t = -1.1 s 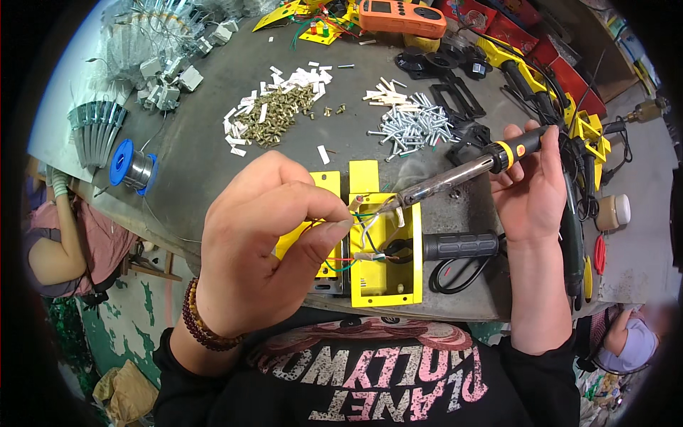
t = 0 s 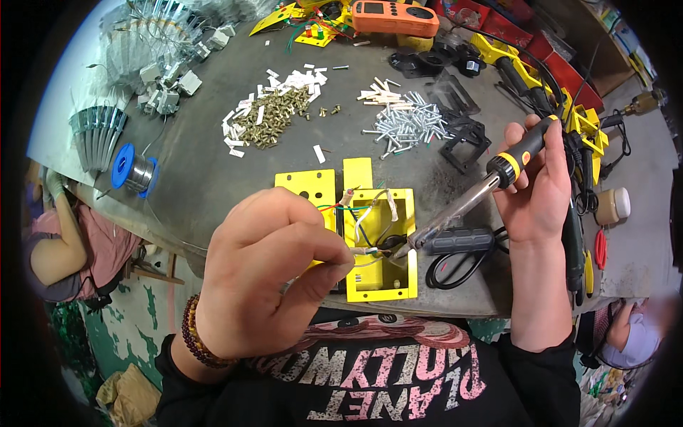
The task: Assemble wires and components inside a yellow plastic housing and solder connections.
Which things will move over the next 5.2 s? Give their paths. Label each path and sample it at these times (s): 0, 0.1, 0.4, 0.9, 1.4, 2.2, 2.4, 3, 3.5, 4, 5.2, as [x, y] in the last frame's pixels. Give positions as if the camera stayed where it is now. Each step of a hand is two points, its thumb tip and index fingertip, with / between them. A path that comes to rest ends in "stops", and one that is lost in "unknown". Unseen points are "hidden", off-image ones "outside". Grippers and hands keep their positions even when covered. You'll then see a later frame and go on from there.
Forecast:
soldering iron with black and yellow handle: [493, 179] [489, 178] [483, 173] [487, 168] [585, 56] [466, 12] stops
thin solder wire strand: [176, 237] [177, 239] [178, 240] [180, 237] [198, 188] stops
spliced wire with white sleeve: [377, 199] [377, 199] [377, 199] [377, 199] [377, 199] [372, 214] [368, 220] [366, 238] [374, 235] [377, 237] [371, 240]
left hand: [332, 268]/[332, 259] [332, 267]/[333, 259] [329, 251]/[332, 246] [335, 245]/[336, 236] [243, 181]/[239, 146] [356, 239]/[349, 222] [355, 245]/[347, 231] [350, 252]/[337, 241] [351, 257]/[340, 246] [357, 257]/[353, 245] [358, 262]/[355, 252]
right hand: [559, 126]/[527, 117] [555, 124]/[524, 116] [552, 125]/[522, 118] [553, 124]/[524, 114] [563, 49]/[563, 33] [403, 233]/[401, 212] [401, 227]/[403, 224] [386, 239]/[392, 235] [400, 234]/[402, 225] [398, 242]/[401, 231] [393, 242]/[393, 229]

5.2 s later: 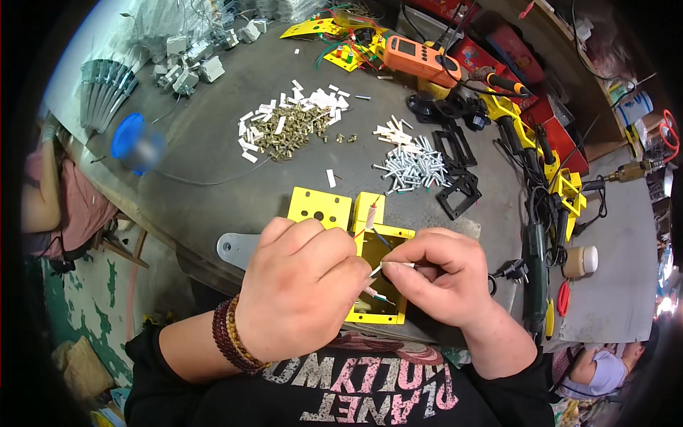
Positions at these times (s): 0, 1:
left hand: [357, 285]/[358, 277] [353, 299]/[365, 289]
right hand: [389, 271]/[391, 261] [398, 260]/[399, 242]

